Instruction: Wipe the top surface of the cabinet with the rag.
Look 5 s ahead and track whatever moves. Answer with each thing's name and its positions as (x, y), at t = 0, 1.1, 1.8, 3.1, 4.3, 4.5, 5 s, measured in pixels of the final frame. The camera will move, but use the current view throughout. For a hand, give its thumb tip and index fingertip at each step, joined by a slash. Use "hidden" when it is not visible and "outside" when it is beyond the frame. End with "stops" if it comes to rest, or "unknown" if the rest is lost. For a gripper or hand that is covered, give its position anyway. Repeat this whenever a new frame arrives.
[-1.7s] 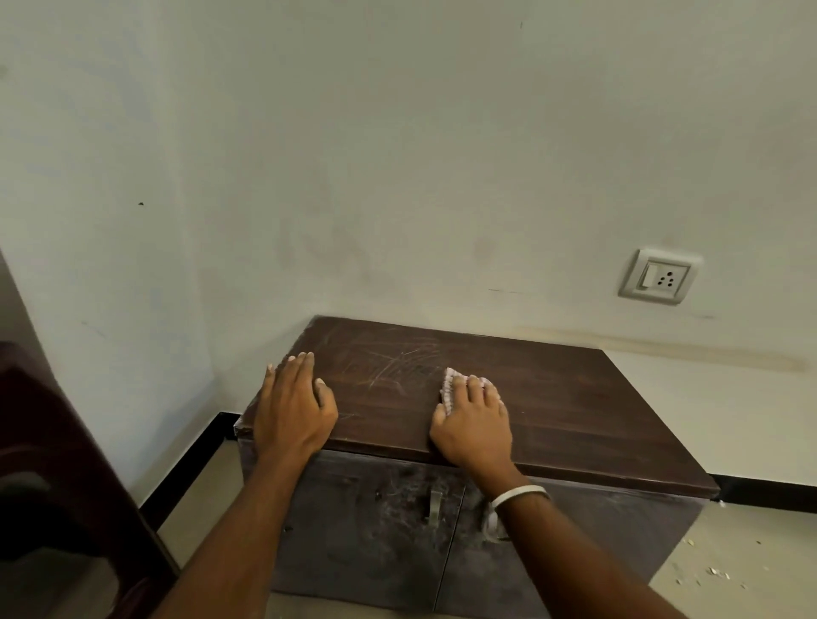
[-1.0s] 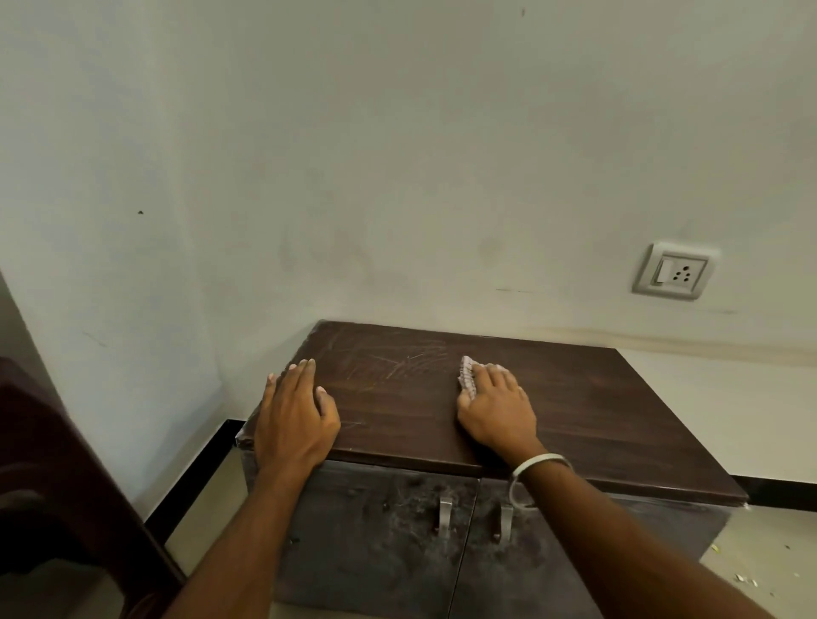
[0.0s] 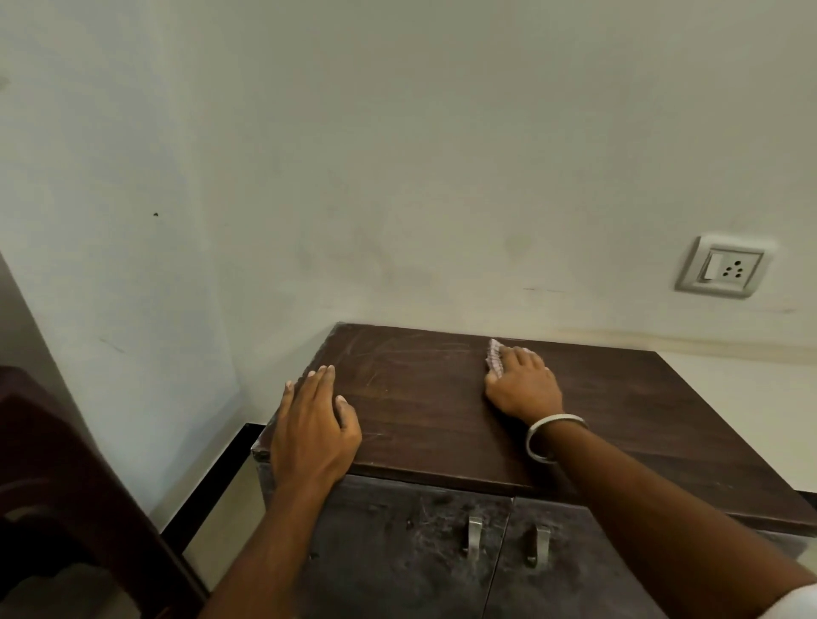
checkered rag: (498, 356) (509, 337) (418, 327) (335, 340) (646, 387) (549, 386) (356, 402)
left hand: (340, 400)/(327, 368) (341, 398)/(329, 367) (339, 396)/(328, 362) (297, 402)/(283, 370) (299, 403)/(283, 383) stops
right hand: (492, 370)/(505, 348) (507, 348)/(515, 330) (411, 336)/(425, 323) (328, 352)/(342, 331) (636, 400)/(651, 380) (538, 399)/(548, 373) (343, 430)/(356, 390)

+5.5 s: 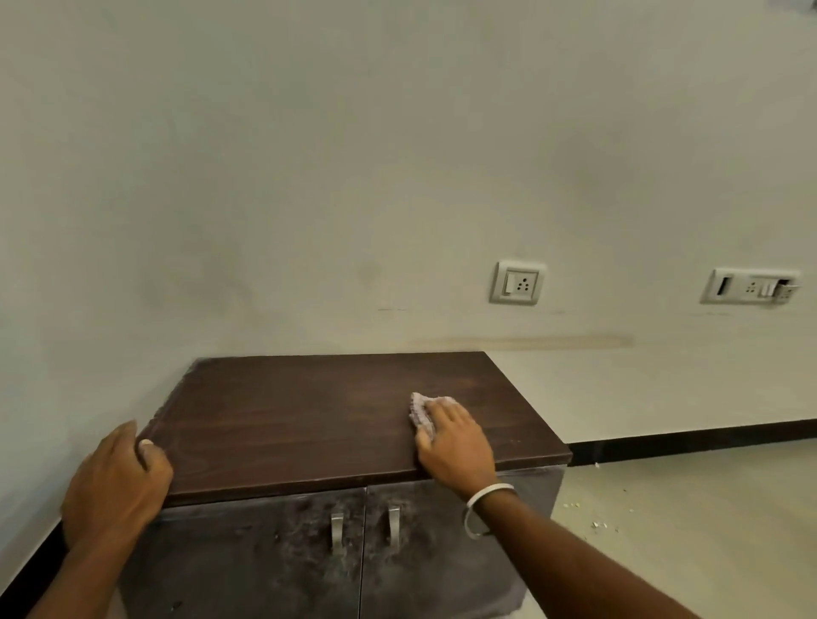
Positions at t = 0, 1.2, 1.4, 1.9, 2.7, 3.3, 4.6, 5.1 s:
checkered rag: (425, 411) (335, 417) (279, 421) (176, 433) (155, 439) (157, 443) (135, 422) (160, 393)
left hand: (147, 445)/(125, 438) (140, 448)/(126, 433) (138, 447)/(126, 431) (119, 436)/(132, 421) (104, 438)/(146, 424) (83, 479)/(142, 460) (109, 480)/(146, 469) (107, 483)/(148, 472)
right hand: (422, 426)/(425, 399) (321, 438)/(338, 405) (261, 446)/(281, 410) (152, 458)/(176, 419) (125, 467)/(152, 422) (137, 470)/(162, 425) (135, 432)/(129, 405) (161, 399)/(155, 380)

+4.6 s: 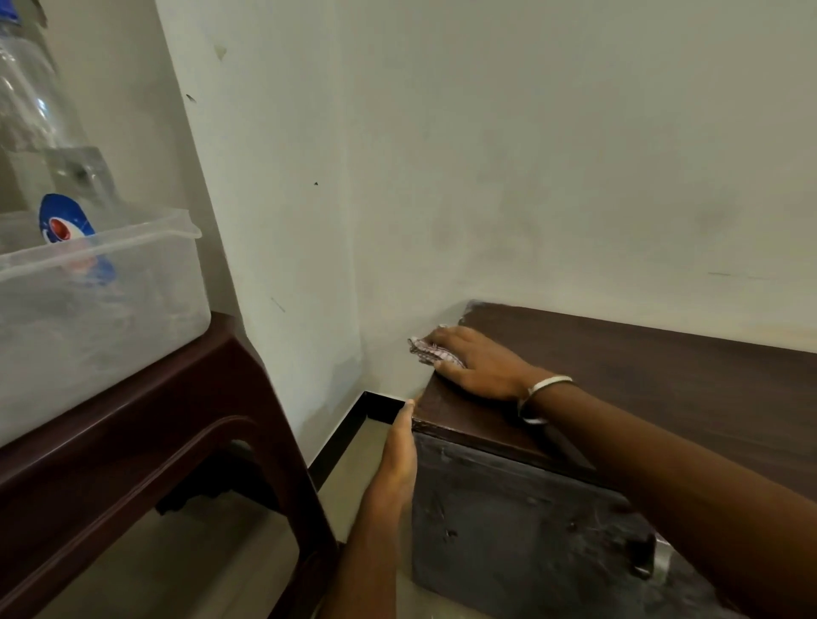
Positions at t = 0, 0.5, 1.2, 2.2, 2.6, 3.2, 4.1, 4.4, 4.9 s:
checkered rag: (435, 352) (448, 328) (530, 309) (645, 345) (450, 351) (749, 400) outside outside (544, 395)
left hand: (416, 400)/(439, 399) (413, 402)/(442, 402) (417, 404)/(446, 408) (419, 405)/(443, 411) (415, 397)/(446, 400) (433, 391)/(434, 373) (468, 380)/(439, 380) (472, 380)/(445, 380) (461, 379)/(444, 363)
right hand: (438, 362)/(429, 335) (452, 335)/(443, 314) (529, 316)/(531, 297) (640, 356)/(655, 330) (443, 374)/(445, 333) (745, 423)/(745, 373) outside outside (526, 424)/(534, 373)

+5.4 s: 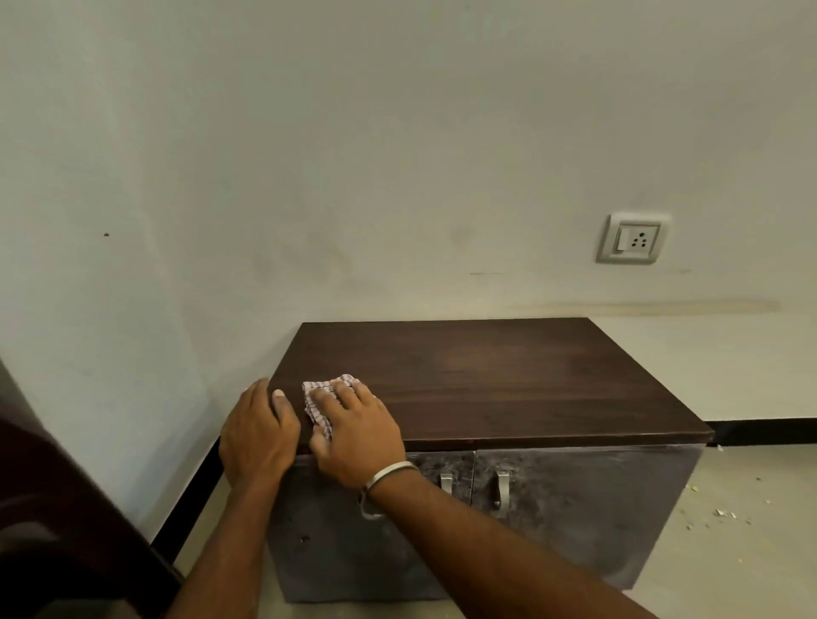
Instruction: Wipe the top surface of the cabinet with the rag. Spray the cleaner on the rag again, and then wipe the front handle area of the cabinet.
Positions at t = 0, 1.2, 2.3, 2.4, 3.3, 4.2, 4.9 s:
checkered rag: (323, 400) (646, 393) (332, 418) (313, 421) (35, 418) outside outside
left hand: (276, 393)/(263, 382) (277, 394)/(260, 392) (274, 391)/(270, 380) (269, 391)/(267, 379) outside/(49, 413) outside outside
right hand: (317, 427)/(319, 386) (631, 410)/(644, 379) (323, 463)/(326, 396) (304, 467)/(305, 398) (38, 421)/(18, 377) outside outside

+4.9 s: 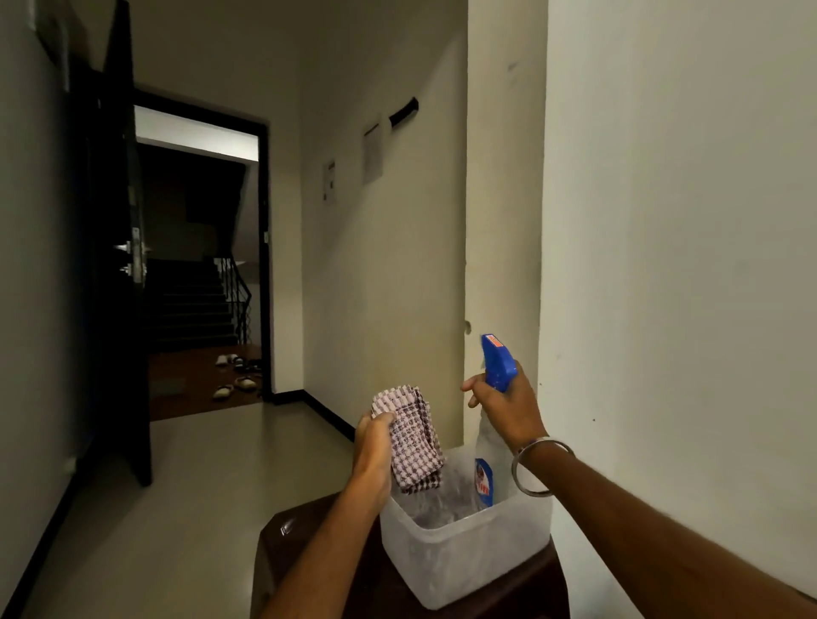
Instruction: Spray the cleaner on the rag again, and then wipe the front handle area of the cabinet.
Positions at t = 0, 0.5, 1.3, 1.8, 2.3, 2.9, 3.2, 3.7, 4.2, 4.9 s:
checkered rag: (410, 438) (414, 419) (428, 427) (440, 430) (445, 429) (446, 429) (449, 438) (443, 438) (432, 445) (423, 460)
spray bottle with blue nozzle: (495, 447) (511, 396) (524, 592) (555, 599) outside outside outside (588, 611) (527, 393) (500, 437)
left hand: (390, 419)/(395, 410) (392, 399)/(395, 394) (413, 406)/(428, 402) (415, 407)/(428, 404) (418, 405)/(431, 403) (422, 406)/(435, 409) (424, 412)/(434, 412) (419, 413)/(426, 409) (411, 420)/(417, 415) (404, 430)/(408, 424)
right hand: (468, 381)/(482, 363) (476, 291)/(473, 285) (447, 438)/(459, 446) (475, 443)/(486, 450) (490, 481)/(496, 491) (490, 520)/(497, 528) (495, 494)/(503, 506) (505, 451)/(508, 457) (484, 289)/(485, 291) (472, 373)/(473, 369)

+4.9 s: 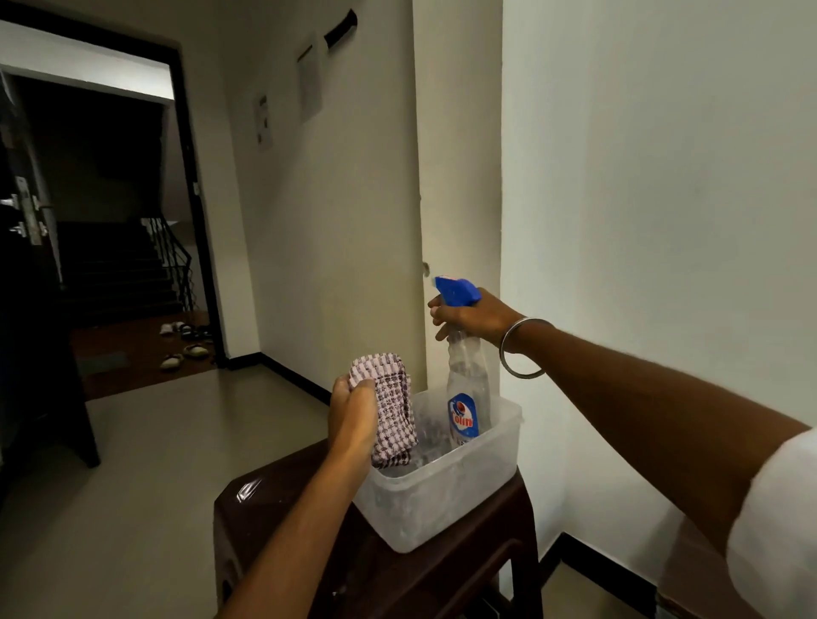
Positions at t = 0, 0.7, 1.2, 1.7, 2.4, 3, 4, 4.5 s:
checkered rag: (387, 408) (384, 399) (508, 380) outside outside outside outside outside
left hand: (363, 380)/(367, 373) (361, 376)/(366, 369) (480, 346)/(493, 329) outside outside outside outside outside
right hand: (434, 313)/(434, 309) (453, 349)/(482, 322) (530, 334)/(514, 352) outside outside outside outside outside

